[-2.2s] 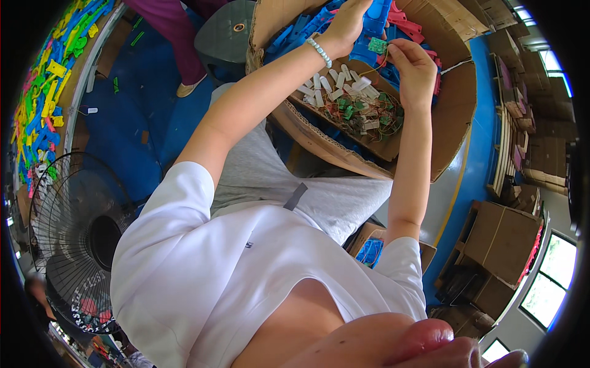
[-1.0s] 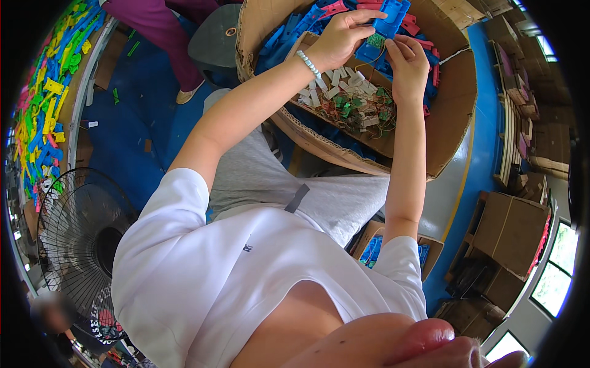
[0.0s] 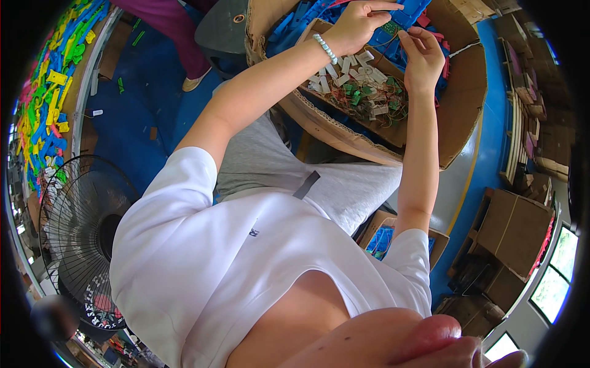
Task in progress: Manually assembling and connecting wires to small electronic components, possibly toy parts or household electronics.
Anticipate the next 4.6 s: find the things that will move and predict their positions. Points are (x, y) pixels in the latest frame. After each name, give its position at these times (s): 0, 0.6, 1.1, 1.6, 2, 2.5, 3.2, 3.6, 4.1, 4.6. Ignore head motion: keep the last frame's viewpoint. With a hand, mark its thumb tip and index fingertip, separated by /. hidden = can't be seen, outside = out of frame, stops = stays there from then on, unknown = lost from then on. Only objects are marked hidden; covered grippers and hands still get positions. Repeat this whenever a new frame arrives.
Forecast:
blue plastic toy shell: (403, 18) (391, 20) (377, 5) (383, 12) (395, 46) (404, 47) (415, 55) (427, 87) (434, 152) (415, 219)
green circuit board with wires and white piece: (391, 29) (394, 15) outside (385, 26) (385, 55) (392, 55) (394, 71) (413, 97) (432, 150) (407, 224)
left hand: (393, 13)/(402, 7) outside outside (383, 12)/(389, 2) (404, 37)/(406, 49) (406, 28)/(416, 50) (413, 48)/(404, 39) (429, 59)/(433, 54) (455, 122)/(462, 122) (421, 207)/(421, 215)
right hand: (401, 33)/(408, 29) (416, 37)/(418, 38) (360, 51)/(367, 37) (427, 45)/(428, 42) (443, 44)/(448, 42) (438, 40)/(446, 29) (432, 64)/(431, 45) (439, 106)/(447, 87) (438, 161)/(445, 157) (395, 228)/(411, 229)

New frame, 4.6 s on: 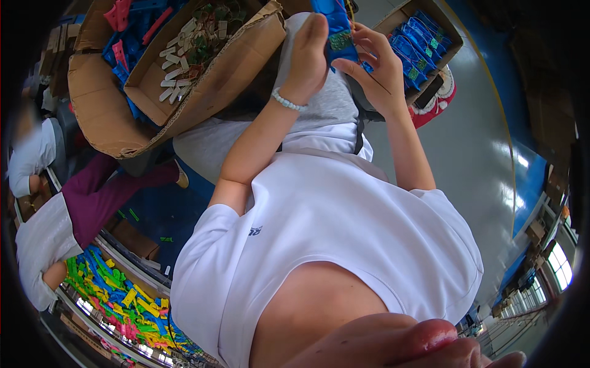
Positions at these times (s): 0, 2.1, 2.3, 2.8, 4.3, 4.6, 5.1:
pink plastic toy shell: hidden hidden hidden (86, 64) (77, 67) (70, 60) (69, 51)
green circuit board with wires and white piece: hidden hidden hidden (129, 27) (105, 46) (98, 57) (91, 53)
left hand: (316, 17)/(337, 17) (120, 42)/(112, 43) (95, 65)/(89, 65) (105, 58)/(79, 53) (69, 82)/(75, 58) (70, 76)/(70, 57) (75, 70)/(57, 69)
right hand: (336, 58)/(351, 36) (204, 53)/(206, 47) (209, 55)/(207, 49) (136, 23)/(121, 26) (103, 32)/(100, 30) (94, 44)/(94, 37) (90, 38)/(91, 31)

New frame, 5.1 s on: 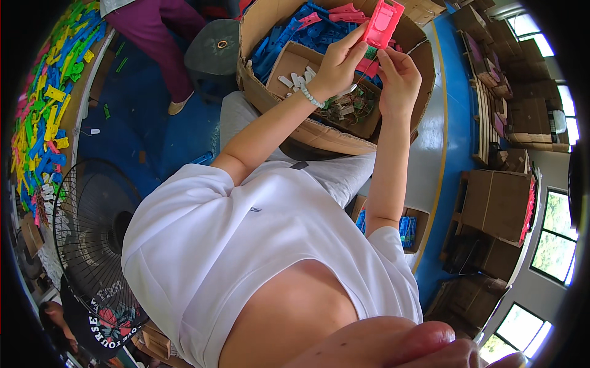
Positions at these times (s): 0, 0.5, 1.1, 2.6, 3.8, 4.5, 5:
pink plastic toy shell: (379, 34) (383, 37) (385, 38) (386, 65) (371, 59) (381, 78) (414, 191)
green circuit board with wires and white piece: (371, 53) (374, 54) (379, 49) (370, 77) (367, 65) (381, 78) (411, 207)
left hand: (367, 45)/(370, 22) (369, 45)/(375, 29) (371, 28)/(379, 14) (375, 50)/(395, 67) (367, 43)/(377, 45) (379, 56)/(391, 70) (394, 193)/(404, 182)
right hand: (381, 51)/(383, 47) (386, 53)/(390, 50) (351, 70)/(347, 73) (414, 44)/(414, 33) (377, 76)/(382, 65) (391, 129)/(398, 117) (397, 200)/(411, 203)

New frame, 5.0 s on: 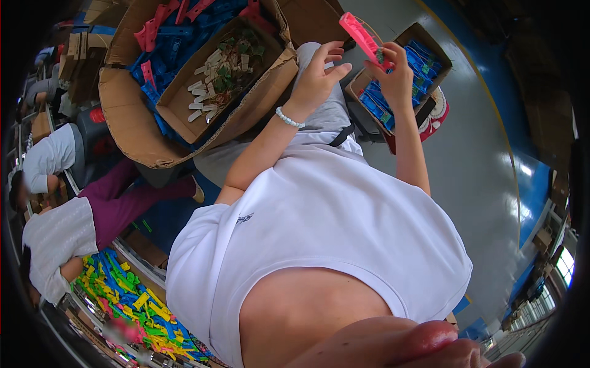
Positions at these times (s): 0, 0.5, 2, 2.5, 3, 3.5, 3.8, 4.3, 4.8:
pink plastic toy shell: (362, 40) (417, 63) (407, 60) stops
green circuit board with wires and white piece: (379, 56) (426, 70) (421, 69) stops
blue plastic toy shell: hidden hidden hidden (163, 61) (160, 126) (152, 112) (146, 112) (151, 107) (150, 96)
left hand: (347, 67)/(343, 46) (211, 64)/(219, 55) (194, 31)/(192, 31) (128, 58)/(132, 45) (119, 129)/(126, 120) (158, 104)/(141, 108) (153, 102)/(148, 100) (155, 93)/(147, 92) (167, 90)/(149, 97)
right hand: (366, 61)/(381, 46) (433, 75)/(432, 73) outside (163, 72)/(163, 69) (230, 92)/(231, 89) (172, 77)/(171, 77) (169, 68)/(161, 65) (172, 60)/(167, 58) (175, 70)/(169, 69)

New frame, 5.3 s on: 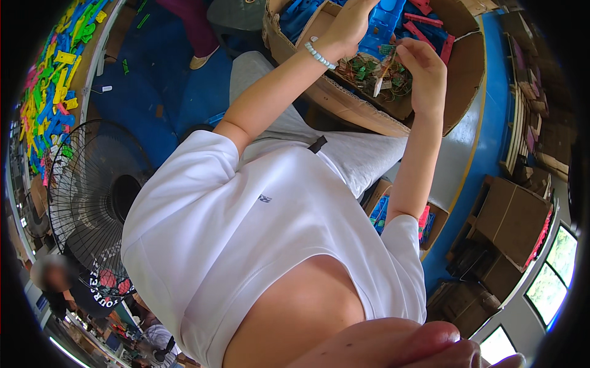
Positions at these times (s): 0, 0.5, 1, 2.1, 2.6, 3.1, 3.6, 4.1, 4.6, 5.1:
blue plastic toy shell: (382, 25) (403, 19) (400, 20) outside (395, 44) (402, 51) (410, 62) (409, 60) (396, 42) (398, 31)
green circuit board with wires and white piece: (387, 50) (392, 35) (390, 35) (381, 6) (385, 55) (393, 62) (397, 76) (394, 74) (379, 59) (389, 44)
left hand: outside (392, 17)/(397, 3) (389, 24)/(396, 12) outside (394, 23)/(410, 33) (399, 30)/(416, 45) (415, 48)/(427, 57) (408, 41)/(418, 65) (390, 34)/(383, 31) (394, 16)/(405, 23)
right hand: (399, 47)/(399, 42) (403, 33)/(408, 32) (403, 35)/(413, 28) (430, 43)/(432, 37) (438, 26)/(436, 19) (441, 44)/(440, 36) (449, 41)/(448, 32) (448, 36)/(446, 27) (403, 38)/(400, 27) (415, 47)/(422, 38)

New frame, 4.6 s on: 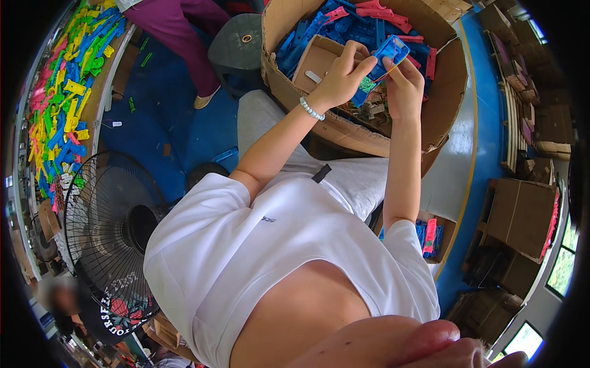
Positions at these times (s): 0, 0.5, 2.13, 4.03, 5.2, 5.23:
blue plastic toy shell: (380, 66) (380, 56) (412, 86) (437, 185) (433, 235) (432, 236)
green circuit board with wires and white piece: (367, 85) (374, 69) (399, 111) (423, 201) hidden hidden
left hand: (374, 60)/(368, 57) (374, 42)/(385, 46) (415, 87)/(425, 72) (431, 197)/(445, 179) (420, 230)/(429, 219) (420, 233)/(428, 222)
right hand: (386, 61)/(382, 51) (396, 67)/(401, 57) (412, 91)/(424, 75) (410, 200)/(427, 195) (428, 251)/(432, 249) (428, 254)/(432, 251)

